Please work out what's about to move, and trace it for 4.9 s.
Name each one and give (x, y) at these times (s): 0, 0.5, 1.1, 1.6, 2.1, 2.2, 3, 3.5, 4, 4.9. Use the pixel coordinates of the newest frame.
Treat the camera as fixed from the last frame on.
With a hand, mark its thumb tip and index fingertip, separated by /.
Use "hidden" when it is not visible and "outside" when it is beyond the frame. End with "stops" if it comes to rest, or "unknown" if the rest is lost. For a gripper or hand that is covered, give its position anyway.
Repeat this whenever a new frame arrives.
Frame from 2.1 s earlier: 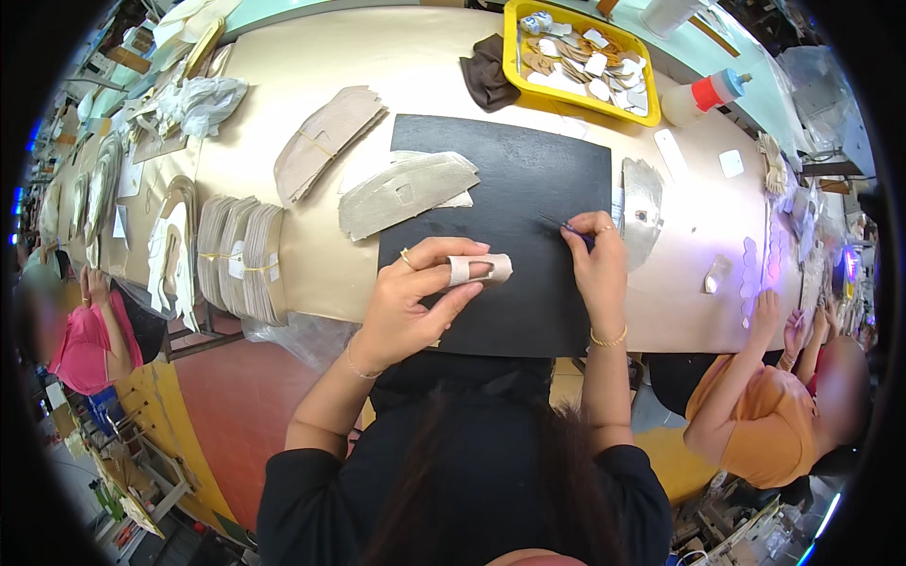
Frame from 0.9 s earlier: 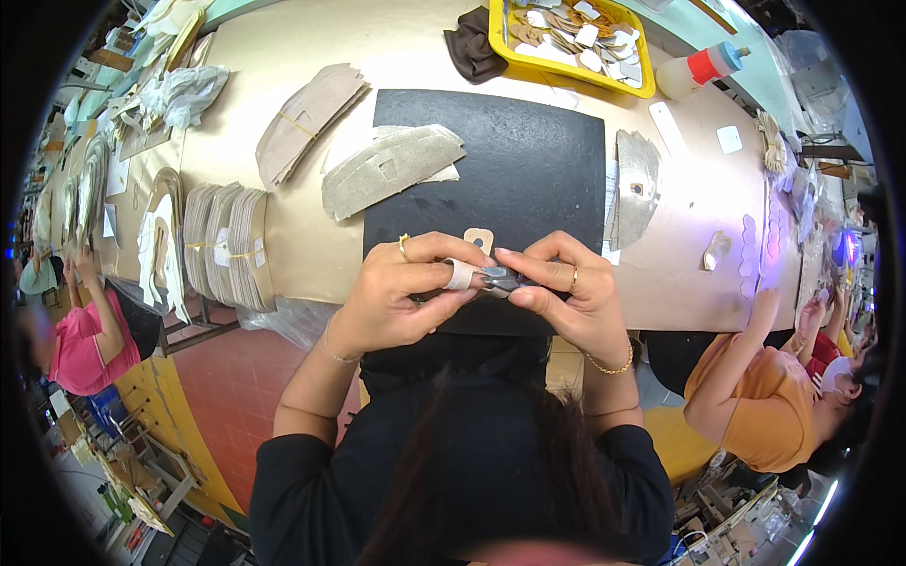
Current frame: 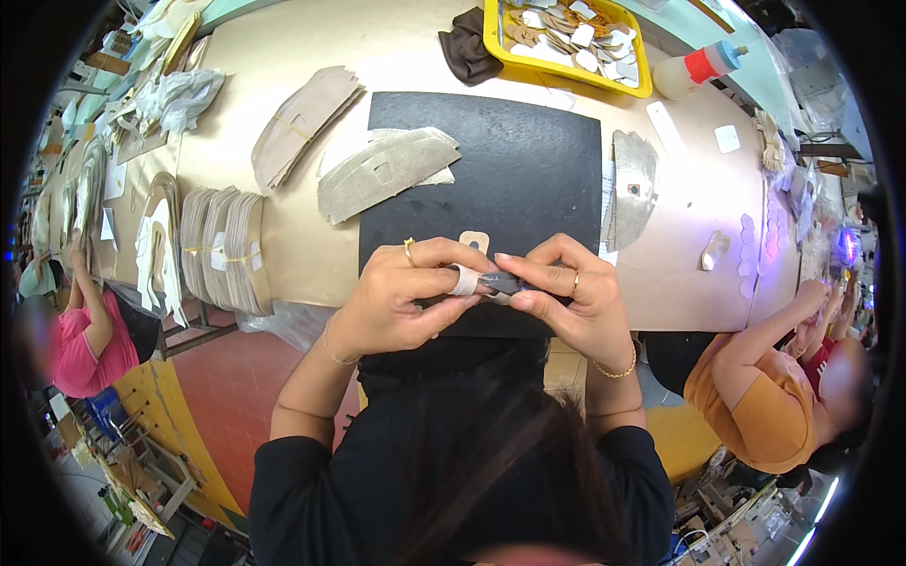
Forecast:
purple thread snips: (510, 284) (517, 278) (524, 288) (516, 288) (529, 276) (526, 282) (528, 251) (562, 214) stops
curved metallic leather piece with square hole: (471, 282) (480, 285) (467, 290) (469, 297) (482, 291) (480, 290) (486, 285) (495, 301) (476, 256) (474, 252)
left hand: (469, 299)/(482, 289) (475, 299)/(486, 285) (480, 298)/(484, 285) (481, 306)/(486, 289) (481, 309)/(487, 294) (480, 308)/(487, 292) (481, 299)/(491, 283) (475, 336)/(472, 328) (457, 259)/(450, 232) (457, 252)/(456, 227)
right hand: (507, 305)/(499, 259) (513, 298)/(508, 251) (511, 308)/(514, 266) (513, 305)/(514, 271) (518, 295)/(515, 261) (516, 297)/(509, 266) (530, 264)/(524, 238) (503, 316)/(498, 244) (503, 265)/(502, 244) (496, 255)/(499, 233)

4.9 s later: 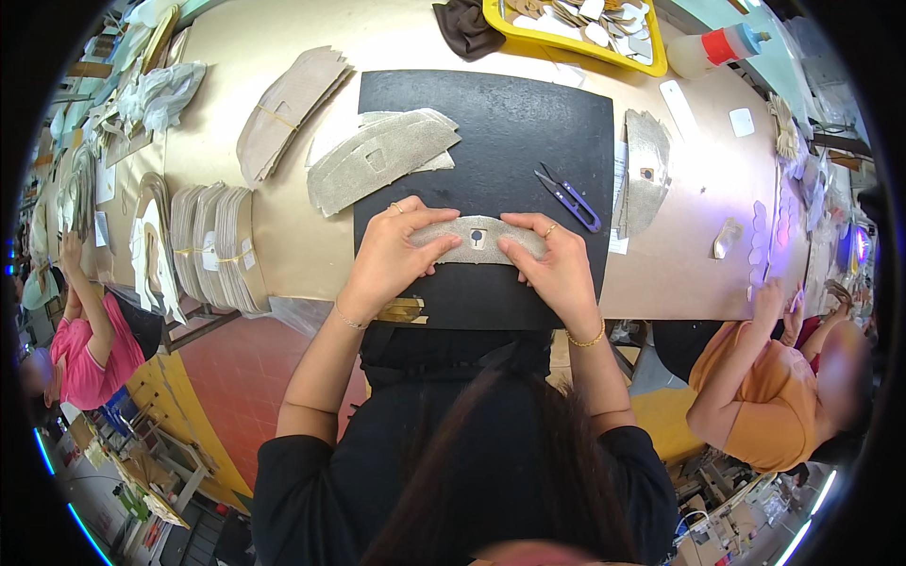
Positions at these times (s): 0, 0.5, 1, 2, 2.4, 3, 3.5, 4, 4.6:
curved metallic leather piece with square hole: (477, 239) (476, 239) (476, 239) (477, 239) (469, 238) (473, 237) (634, 171) stops
left hand: (458, 241)/(457, 213) (458, 240)/(456, 215) (458, 240)/(456, 215) (453, 240)/(450, 213) (454, 273)/(472, 253) (447, 214)/(446, 176) (462, 216)/(456, 174) (465, 221)/(484, 192) (475, 233)/(496, 202)
right hand: (500, 243)/(503, 219) (501, 243)/(504, 220) (499, 242)/(503, 217) (500, 242)/(505, 215) (506, 250)/(481, 220) (491, 237)/(493, 215) (664, 174)/(679, 161) (554, 4)/outside (573, 1)/outside

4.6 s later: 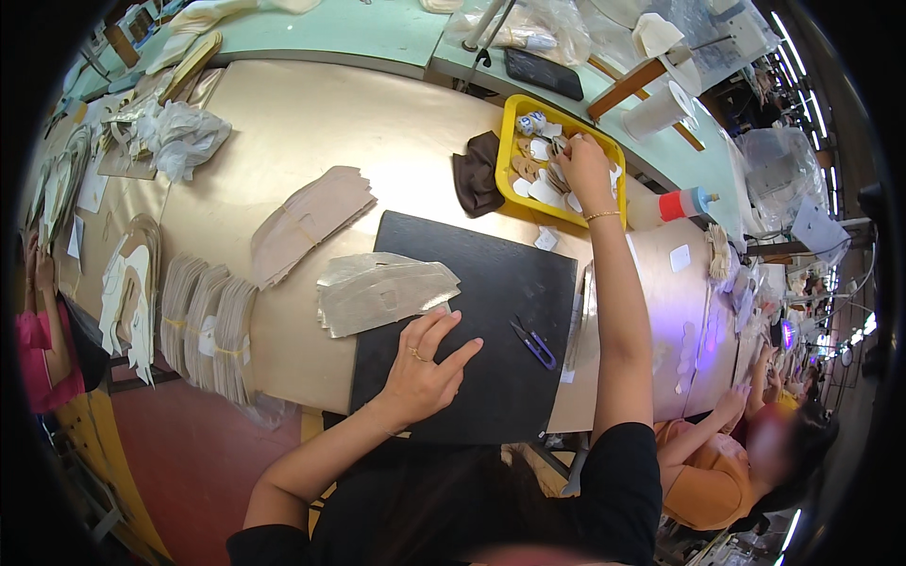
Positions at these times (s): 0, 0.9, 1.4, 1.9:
small bunch of tan and white patches: hidden (560, 152) (571, 157) (457, 360)
left hand: (454, 364)/(478, 343) (456, 362)/(476, 343) (462, 358)/(467, 321) (457, 332)/(462, 305)
right hand: (558, 156)/(565, 154) (556, 148)/(565, 156) (579, 164)/(573, 166) (462, 394)/(466, 374)

